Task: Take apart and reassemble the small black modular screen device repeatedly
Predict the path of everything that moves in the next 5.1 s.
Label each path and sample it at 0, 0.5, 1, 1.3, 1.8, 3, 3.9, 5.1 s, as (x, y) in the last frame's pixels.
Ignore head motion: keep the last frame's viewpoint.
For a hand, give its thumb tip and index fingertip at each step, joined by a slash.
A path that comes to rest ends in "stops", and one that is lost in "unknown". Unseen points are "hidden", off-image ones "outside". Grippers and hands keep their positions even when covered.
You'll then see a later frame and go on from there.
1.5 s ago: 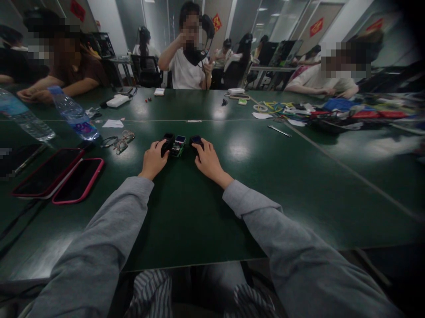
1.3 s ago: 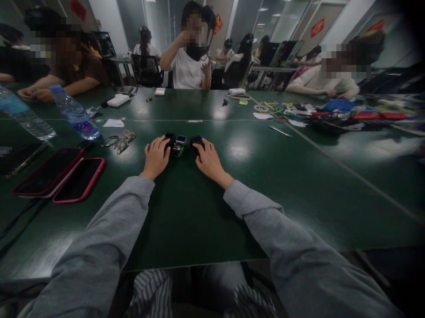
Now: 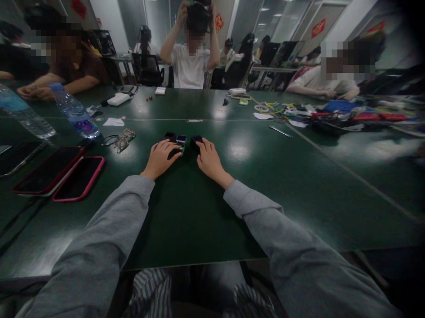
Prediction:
black plastic device cover: (197, 143) (197, 143) (197, 144) (197, 145) (198, 140) (207, 144) (211, 145) (215, 148)
right hand: (200, 156)/(196, 142) (201, 155)/(196, 142) (200, 153)/(198, 143) (199, 154)/(197, 142) (200, 150)/(200, 137) (208, 152)/(207, 140) (212, 142)/(217, 139) (217, 155)/(220, 142)

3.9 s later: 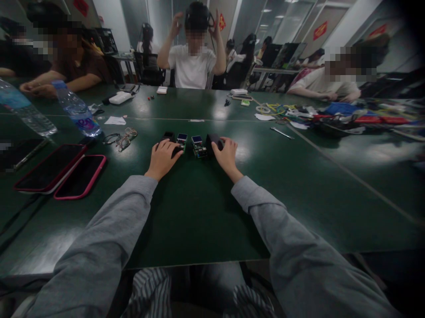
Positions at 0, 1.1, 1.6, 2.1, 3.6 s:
black plastic device cover: (213, 145) (217, 148) (274, 169) (386, 210) (386, 210)
right hand: (214, 143)/(219, 139) (219, 156)/(222, 143) unknown

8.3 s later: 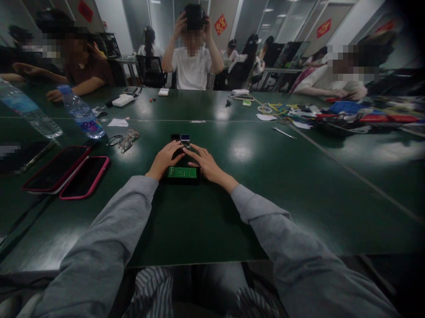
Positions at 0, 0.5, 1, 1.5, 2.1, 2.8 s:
green circuit board with small screen: (185, 144) (191, 147) (198, 149) (201, 150) stops
right hand: (192, 163)/(183, 152) (191, 161)/(191, 151) (202, 155)/(200, 146) (204, 153)/(205, 148) (199, 157)/(202, 145) (202, 153)/(200, 145)

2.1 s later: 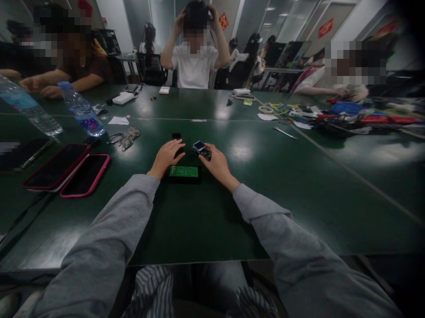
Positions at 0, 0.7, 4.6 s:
green circuit board with small screen: (202, 150) (202, 150) (400, 207)
right hand: (201, 156)/(204, 144) (204, 152)/(202, 144) (336, 169)/(369, 152)

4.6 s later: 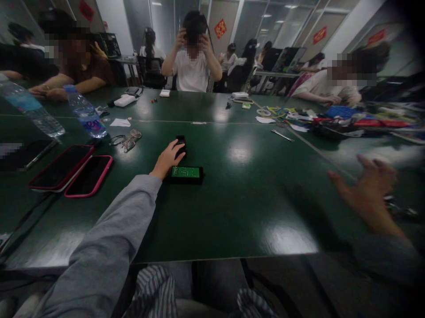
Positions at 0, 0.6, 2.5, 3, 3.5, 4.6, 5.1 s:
black plastic device cover: (181, 144) (185, 148) hidden hidden (335, 177) (185, 153) (184, 152)
green circuit board with small screen: (398, 208) (398, 208) (398, 208) (346, 193) (322, 186) (186, 160) (185, 159)
left hand: (184, 154)/(184, 145) (180, 148)/(184, 144) (181, 152)/(184, 149) (181, 152)/(185, 149) (181, 153)/(185, 150) (179, 146)/(181, 141) (176, 145)/(179, 140)
right hand: (331, 170)/(361, 155) (192, 161)/(189, 151) unknown

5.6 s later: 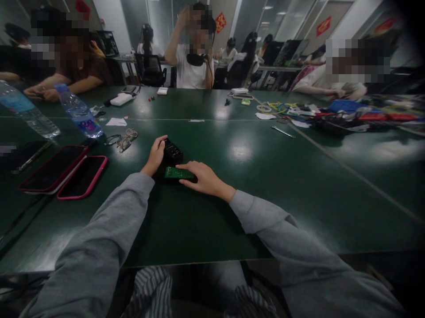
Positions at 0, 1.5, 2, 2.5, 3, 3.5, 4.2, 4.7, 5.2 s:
green circuit board with small screen: (173, 156) (180, 157) (181, 157) (182, 158) (182, 158) hidden hidden hidden hidden
black plastic device cover: (180, 179) (197, 154) stops
green circuit board with small screen: (179, 173) (196, 146) stops
left hand: (163, 141)/(167, 137) (175, 147)/(174, 138) (175, 147)/(171, 139) (177, 147)/(174, 139) (177, 147)/(172, 139) (177, 147)/(174, 144) stops
right hand: (181, 181)/(177, 166) (197, 164)/(194, 148) (197, 165)/(194, 148) (197, 165)/(194, 148) (196, 165)/(190, 146) (185, 177)/(175, 164) stops

